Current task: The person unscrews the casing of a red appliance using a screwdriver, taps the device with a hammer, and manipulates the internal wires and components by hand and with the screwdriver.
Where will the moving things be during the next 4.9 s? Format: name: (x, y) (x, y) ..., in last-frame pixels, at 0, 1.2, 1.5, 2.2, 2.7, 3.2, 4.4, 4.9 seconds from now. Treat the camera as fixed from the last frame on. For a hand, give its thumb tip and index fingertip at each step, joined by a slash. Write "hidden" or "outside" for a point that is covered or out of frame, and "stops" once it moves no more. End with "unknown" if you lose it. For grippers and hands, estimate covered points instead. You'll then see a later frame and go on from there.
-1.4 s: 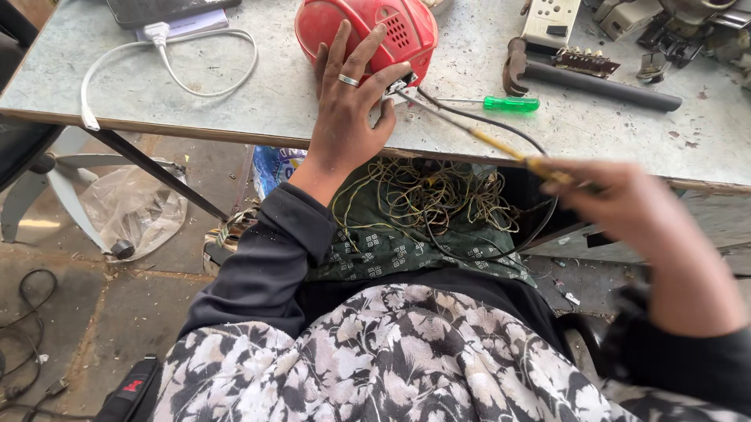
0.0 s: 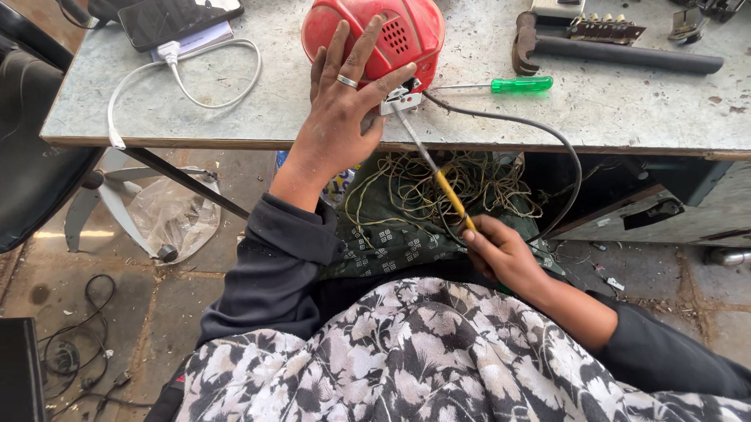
long screwdriver with yellow shaft and green handle: (452, 197) (463, 202) (466, 204) (536, 205) (482, 190) (534, 186) (497, 188) (496, 187)
red plastic appliance: (374, 42) (379, 51) (377, 56) (374, 63) (371, 69) (373, 71) (369, 65) (370, 63)
left hand: (376, 108)/(415, 75) (398, 114)/(413, 85) (398, 118)/(390, 60) (361, 106)/(374, 66) (359, 101)/(380, 64) (365, 103)/(382, 63) (389, 122)/(384, 72) (394, 122)/(387, 74)
right hand: (469, 234)/(460, 235) (483, 237)/(468, 244) (493, 238)/(474, 252) (519, 235)/(514, 211) (519, 235)/(506, 196) (537, 226)/(535, 181) (517, 232)/(511, 186) (515, 231)/(509, 183)

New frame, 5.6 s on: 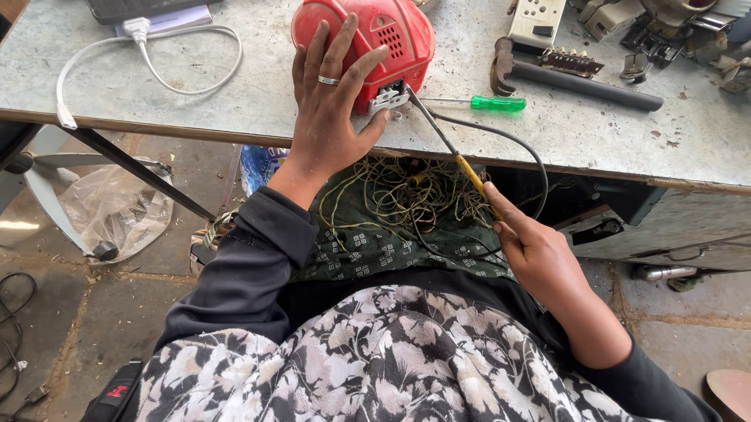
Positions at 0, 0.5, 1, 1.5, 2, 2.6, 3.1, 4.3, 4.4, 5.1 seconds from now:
long screwdriver with yellow shaft and green handle: (479, 185) (480, 189) (492, 205) (494, 204) (495, 203) (502, 198) (496, 201) (515, 88) (503, 89) (512, 82)
small green screwdriver: (474, 102) (474, 102) (474, 102) (474, 102) (474, 102) (474, 102) (474, 102) (474, 102) (474, 102) (456, 151)
red plastic appliance: (364, 48) (363, 51) (363, 51) (363, 51) (363, 51) (363, 51) (363, 51) (365, 57) (364, 59) (369, 66)
left hand: (386, 111)/(385, 56) (465, 167)/(444, 185) (458, 155)/(467, 177) (457, 152)/(472, 163) (458, 150)/(468, 160) (454, 148)/(467, 158) (455, 150)/(470, 157) (427, 5)/outside (423, 11)/outside (421, 12)/(398, 0)
right hand: (498, 231)/(490, 181) (505, 242)/(491, 184) (550, 268)/(519, 223) (532, 274)/(540, 227) (534, 274)/(535, 231) (551, 281)/(562, 243) (540, 284)/(548, 243) (497, 118)/(493, 103) (485, 124)/(482, 108) (462, 166)/(455, 139)

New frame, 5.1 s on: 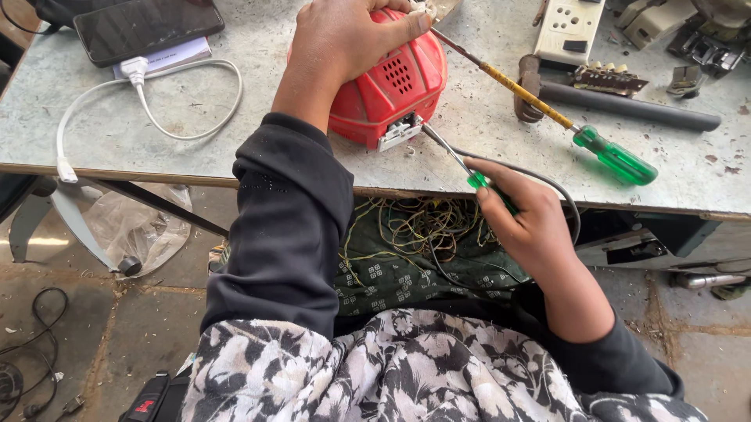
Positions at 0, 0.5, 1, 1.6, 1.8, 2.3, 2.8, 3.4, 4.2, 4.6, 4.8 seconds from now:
small green screwdriver: (474, 177) (472, 172) (469, 171) (477, 159) (473, 157) (463, 155) stops
red plastic appliance: (375, 83) (377, 77) (377, 74) (373, 72) (368, 71) (363, 64) stops
left hand: (428, 25)/(403, 12) (434, 23)/(407, 14) (433, 20)/(408, 10) (430, 18)/(402, 3) (433, 49)/(409, 8) (411, 110)/(417, 13) (405, 102)/(419, 12) stops
right hand: (482, 191)/(472, 161) (478, 183)/(472, 156) (467, 184)/(462, 148) (469, 163)/(483, 152) (464, 165)/(477, 153) (461, 163)/(467, 145) (458, 162)/(463, 141) (459, 159)/(472, 143) (464, 164)/(472, 152) stops

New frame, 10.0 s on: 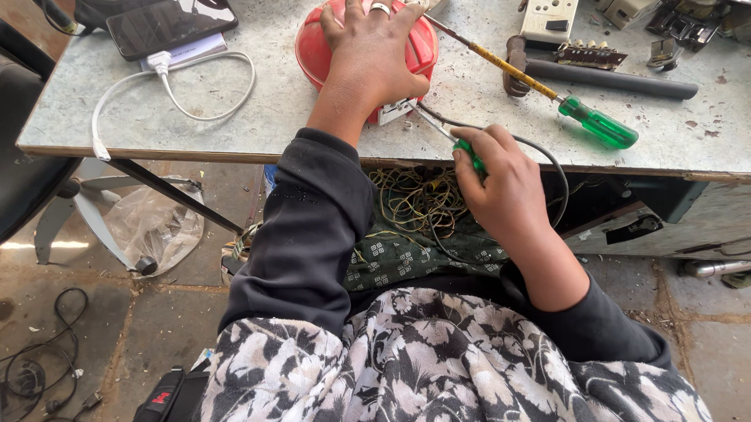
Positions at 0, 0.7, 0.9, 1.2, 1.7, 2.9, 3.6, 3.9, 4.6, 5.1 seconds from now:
small green screwdriver: (460, 143) (426, 164) (429, 161) (429, 162) (428, 162) (435, 154) (431, 154) (434, 153) (449, 144) (509, 106)
left hand: (412, 87)/(419, 3) (368, 128)/(394, 45) (369, 125)/(393, 47) (373, 125)/(396, 52) (374, 124)/(395, 52) (376, 122)/(398, 52) (379, 124)/(400, 49) (379, 123)/(401, 50) (377, 125)/(399, 58) (389, 131)/(393, 58)
right hand: (457, 153)/(455, 134) (429, 164)/(420, 151) (432, 163)/(422, 151) (433, 164)/(421, 152) (437, 162)/(420, 154) (432, 162)/(432, 138) (431, 165)/(434, 138) (430, 161)/(432, 135) (450, 154)/(454, 137) (505, 114)/(509, 99)

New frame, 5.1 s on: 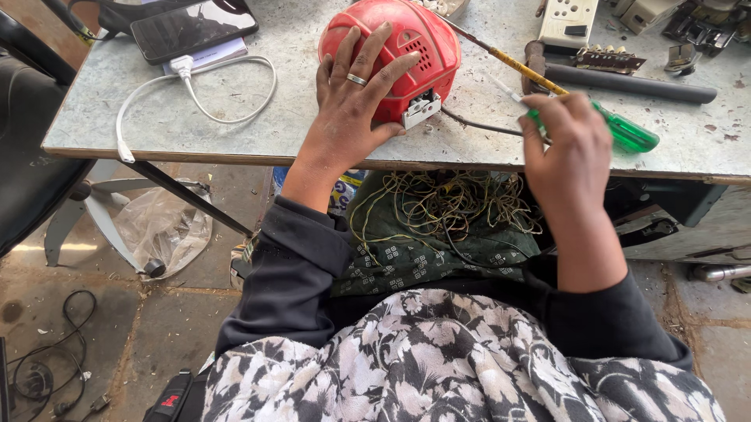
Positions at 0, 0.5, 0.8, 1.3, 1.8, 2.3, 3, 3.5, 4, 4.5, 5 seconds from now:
left hand: (405, 136)/(414, 64) (407, 139)/(410, 64) (407, 124)/(412, 63) (408, 127)/(411, 67) (400, 116)/(409, 60) (389, 122)/(410, 61) (391, 122)/(419, 64) stops
right hand: (523, 119)/(527, 105) (473, 129)/(484, 106) (415, 136)/(446, 101) (411, 134)/(444, 105) (428, 132)/(450, 131) (406, 131)/(424, 124) (415, 132)/(424, 131) (421, 124)/(429, 113) (429, 120)/(433, 113) stops

